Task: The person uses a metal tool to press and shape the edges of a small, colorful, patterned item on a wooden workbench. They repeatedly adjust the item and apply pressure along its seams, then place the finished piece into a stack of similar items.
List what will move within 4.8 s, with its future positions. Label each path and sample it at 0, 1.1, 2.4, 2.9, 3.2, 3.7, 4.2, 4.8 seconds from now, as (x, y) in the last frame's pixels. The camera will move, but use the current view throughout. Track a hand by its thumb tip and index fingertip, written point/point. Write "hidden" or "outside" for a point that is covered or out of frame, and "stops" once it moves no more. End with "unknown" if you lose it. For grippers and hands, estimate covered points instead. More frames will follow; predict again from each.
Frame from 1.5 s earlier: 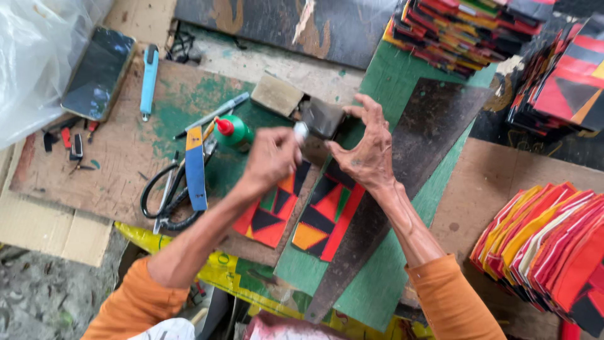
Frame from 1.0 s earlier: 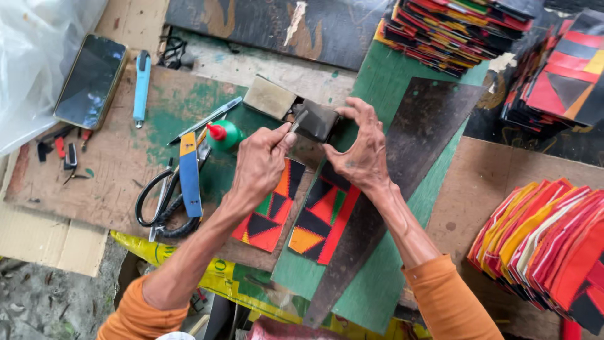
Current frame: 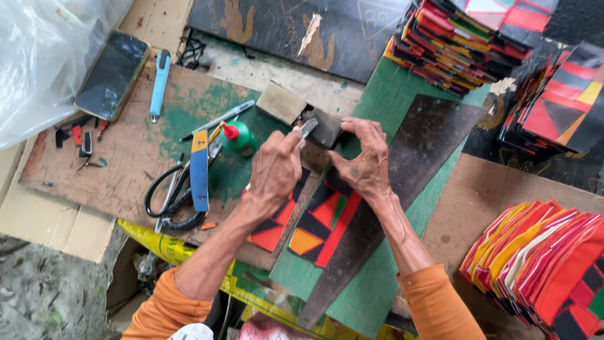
silver metal utility knife: (304, 132) (313, 160) (311, 154) (307, 143) (303, 155) (299, 137) (287, 141) (222, 285)
left hand: (306, 148)/(306, 140) (306, 152)/(309, 168) (311, 155)/(310, 150) (297, 149)/(301, 156) (299, 151)/(302, 163) (299, 150)/(297, 144) (290, 147)/(288, 150) (223, 274)/(231, 289)
right hand: (332, 156)/(345, 129) (332, 156)/(344, 130) (332, 155)/(345, 131) (332, 156)/(345, 130) (332, 154)/(345, 129) (333, 157)/(346, 133) (332, 156)/(346, 133) (290, 235)/(288, 232)

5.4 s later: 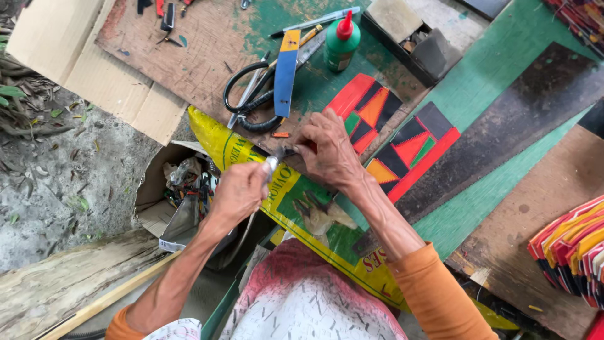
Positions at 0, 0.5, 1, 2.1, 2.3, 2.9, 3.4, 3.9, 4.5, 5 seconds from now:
silver metal utility knife: (269, 168) (263, 167) (283, 193) (370, 215) (384, 212) (390, 188) (410, 171) (433, 159) (403, 185) (343, 241)
left hand: (262, 170)/(261, 191) (255, 181)/(259, 165) (289, 175)/(287, 158) (402, 205)/(398, 193) (409, 201)/(409, 191) (427, 158)/(409, 182) (440, 150)/(420, 160) (461, 136)/(435, 157) (435, 162)/(440, 136) (374, 223)/(378, 211)
right hand: (299, 150)/(299, 145) (293, 152)/(297, 147) (400, 181)/(403, 174) (402, 237)/(380, 238) (378, 246)/(362, 262) (393, 223)/(379, 224) (420, 186)/(455, 154) (403, 205)/(388, 203) (395, 217)/(367, 230) (416, 191)/(452, 154)

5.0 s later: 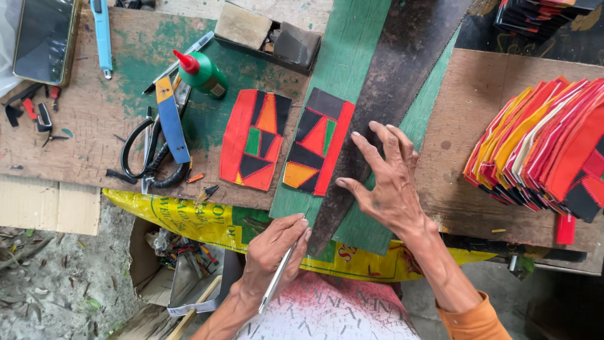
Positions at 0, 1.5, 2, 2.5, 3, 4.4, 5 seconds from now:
silver metal utility knife: (280, 267) (313, 164) (321, 163) (325, 168) (326, 170) (314, 232) (300, 213)
left hand: (307, 236)/(304, 223) (341, 136)/(338, 126) (344, 137)/(341, 127) (349, 137)/(345, 129) (350, 139)/(346, 135) (328, 195)/(328, 186) (326, 177)/(321, 166)

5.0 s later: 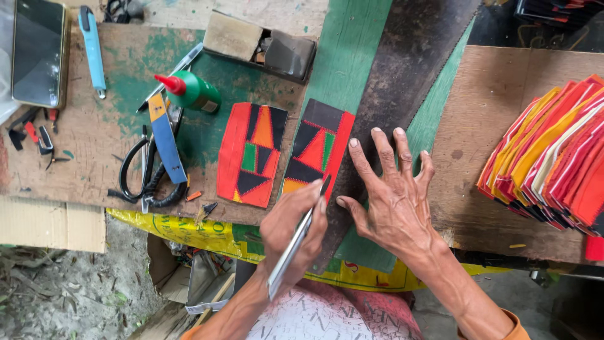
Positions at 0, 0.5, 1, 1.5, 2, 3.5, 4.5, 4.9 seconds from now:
silver metal utility knife: (295, 242) (318, 186) (323, 188) (329, 192) (327, 204) (310, 257) (315, 187) (317, 190)
left hand: (322, 202)/(317, 191) (342, 156)/(338, 143) (347, 153)/(342, 145) (350, 159)/(347, 151) (347, 168)/(344, 159) (328, 216)/(326, 209) (339, 158)/(335, 145) (343, 156)/(339, 145)

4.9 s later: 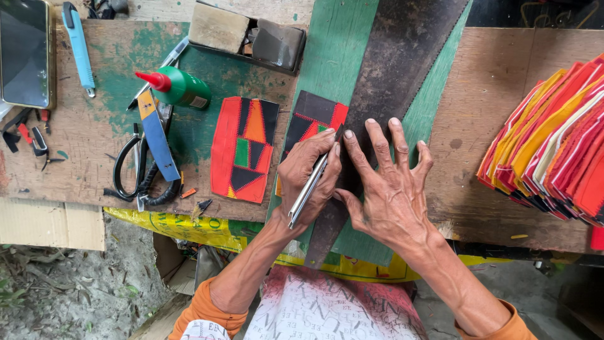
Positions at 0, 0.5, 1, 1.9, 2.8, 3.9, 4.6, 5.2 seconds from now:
silver metal utility knife: (311, 185) (324, 186) (320, 179) (315, 218) (302, 251) (305, 260) (310, 183) (323, 188)
left hand: (336, 149)/(331, 138) (344, 149)/(340, 144) (346, 144)/(340, 143) (337, 173)/(333, 167) (327, 208)/(323, 200) (326, 217)/(321, 214) (337, 148)/(332, 138) (346, 148)/(341, 143)

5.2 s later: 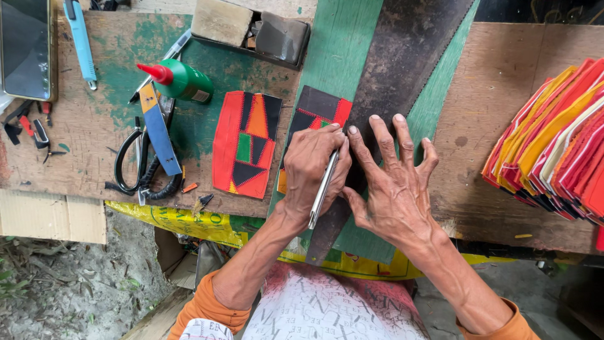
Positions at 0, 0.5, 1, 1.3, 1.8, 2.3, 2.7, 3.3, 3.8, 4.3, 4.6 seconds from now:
silver metal utility knife: (324, 185) (327, 190) (316, 221) (310, 249) (241, 251) (232, 261) (220, 255) (272, 239) (287, 236) (295, 239) (300, 240)
red and black patchwork piece with orange corner: (317, 115) (317, 115) (317, 115) (317, 115) (317, 115) (316, 169) (304, 200) (334, 214) (335, 208) (336, 205) (337, 203)
dark tapered saw blade: (386, 92) (386, 92) (386, 92) (386, 92) (400, 107) (393, 111) stops
left hand: (347, 145)/(343, 140) (346, 149)/(342, 144) (336, 187)/(333, 182) (330, 207)/(326, 203) (270, 209)/(267, 204) (252, 234)/(258, 222) (240, 226)/(243, 212) (295, 208)/(292, 196) (310, 202)/(304, 191) (314, 203)/(309, 196) (317, 205)/(312, 198)
right hand: (347, 194)/(352, 132) (350, 194)/(353, 132) (347, 192)/(353, 134) (345, 192)/(355, 134) (367, 179)/(362, 161) (335, 145)/(347, 115) (377, 243)/(377, 231) (351, 172)/(354, 155) (352, 176)/(358, 162) (354, 174)/(349, 157) (353, 174)/(349, 155)

